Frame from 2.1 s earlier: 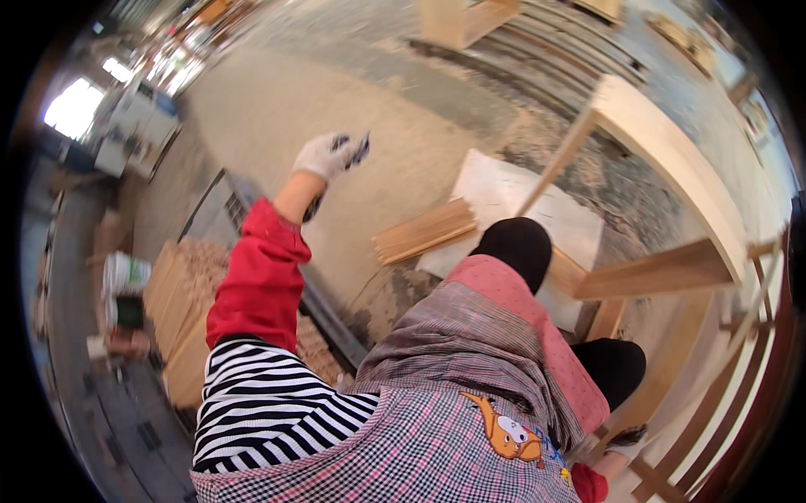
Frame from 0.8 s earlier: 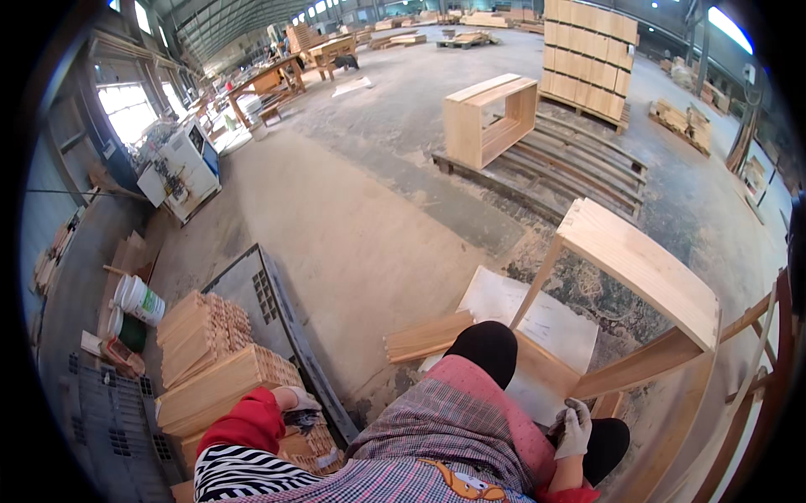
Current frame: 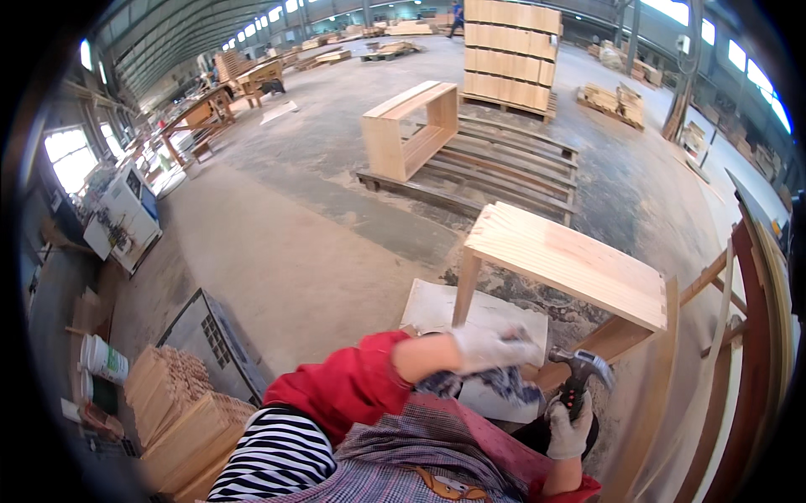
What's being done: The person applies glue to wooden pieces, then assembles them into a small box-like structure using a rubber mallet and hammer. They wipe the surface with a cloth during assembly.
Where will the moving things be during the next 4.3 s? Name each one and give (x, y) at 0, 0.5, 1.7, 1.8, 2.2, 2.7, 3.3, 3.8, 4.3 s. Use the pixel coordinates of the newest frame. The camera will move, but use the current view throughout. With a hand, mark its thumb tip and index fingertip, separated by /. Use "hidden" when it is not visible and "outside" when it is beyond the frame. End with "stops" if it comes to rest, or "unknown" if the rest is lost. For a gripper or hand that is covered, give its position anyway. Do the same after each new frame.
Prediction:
claw hammer with black and red grip: (576, 384) (627, 244) (612, 247) (608, 240) (694, 297) (637, 360) (720, 349) (705, 336) (702, 321)
blue-gray patterned cloth: (491, 381) (451, 217) (448, 246) (441, 235) (539, 231) (625, 270) (543, 242) (547, 250) (549, 253)
left hand: (531, 352)/(525, 352) (446, 177)/(451, 175) (461, 244)/(464, 214) (451, 237)/(456, 202) (541, 252)/(554, 234) (667, 322)/(673, 311) (597, 244)/(594, 222) (607, 252)/(597, 227) (605, 254)/(599, 227)
right hand: (557, 404)/(568, 382) (620, 263)/(622, 253) (607, 262)/(611, 259) (604, 256)/(606, 254) (690, 313)/(684, 303) (637, 361)/(630, 358) (713, 371)/(715, 346) (700, 363)/(713, 333) (697, 348)/(708, 326)

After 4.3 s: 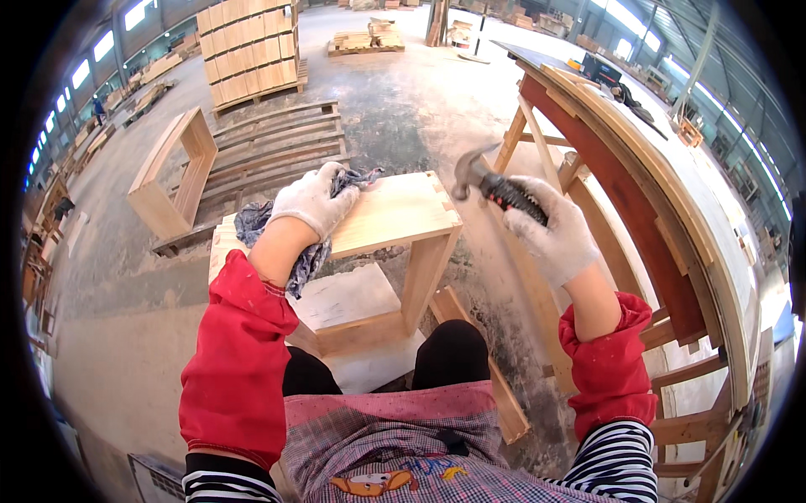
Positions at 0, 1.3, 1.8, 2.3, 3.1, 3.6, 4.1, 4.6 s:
claw hammer with black and red grip: (499, 190) (493, 172) (483, 163) (476, 174) (469, 265) (486, 284) (436, 291) (434, 292)
blue-gray patterned cloth: (300, 226) (300, 227) (297, 226) (301, 223) (337, 196) stops
left hand: (353, 192)/(337, 169) (353, 195)/(340, 173) (355, 195)/(342, 175) (355, 195)/(345, 164) (445, 193)/(416, 179) (431, 167)/(411, 173) (439, 183)/(416, 183) (435, 174)/(419, 180)
right hand: (510, 220)/(511, 190) (497, 195)/(501, 174) (487, 183)/(489, 162) (480, 194)/(482, 177) (467, 272)/(468, 260) (493, 295)/(477, 289) (431, 284)/(431, 296) (426, 285)/(428, 295)

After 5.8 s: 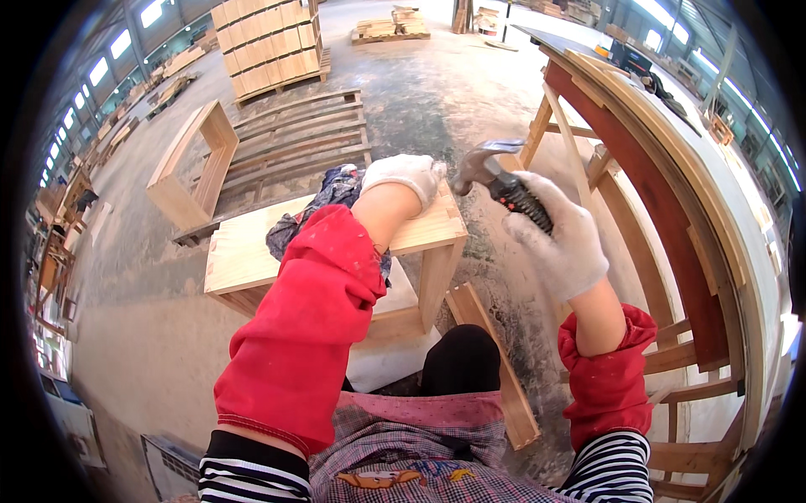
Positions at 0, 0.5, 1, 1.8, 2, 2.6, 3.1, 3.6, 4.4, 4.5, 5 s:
claw hammer with black and red grip: (506, 189) (492, 164) (485, 168) (446, 185) (313, 242) (221, 267) (197, 249) (213, 255) (191, 243) (204, 248) (204, 237)
blue-gray patterned cloth: (327, 199) (327, 199) (348, 241) (248, 280) (239, 280) stops
left hand: (440, 169)/(425, 176) (429, 168)/(421, 163) (383, 217)/(375, 183) (237, 258)/(239, 236) (254, 280)/(227, 246) (261, 280)/(226, 252) stops
right hand: (515, 219)/(515, 185) (497, 187)/(501, 157) (494, 190)/(491, 160) (455, 210)/(453, 167) (328, 268)/(318, 219) (230, 294)/(228, 252) (203, 276)/(209, 236) (220, 273)/(216, 231) (199, 268)/(200, 226) (213, 273)/(211, 235) (211, 257)/(214, 215)

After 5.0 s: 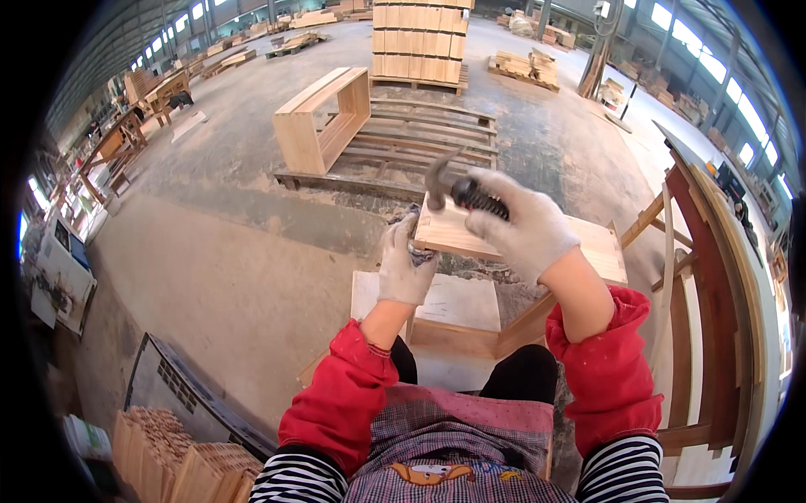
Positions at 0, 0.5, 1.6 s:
claw hammer with black and red grip: (466, 192) (471, 174) (468, 180)
right hand: (475, 215)/(479, 180) (471, 201)/(478, 159) (469, 194)/(475, 174)

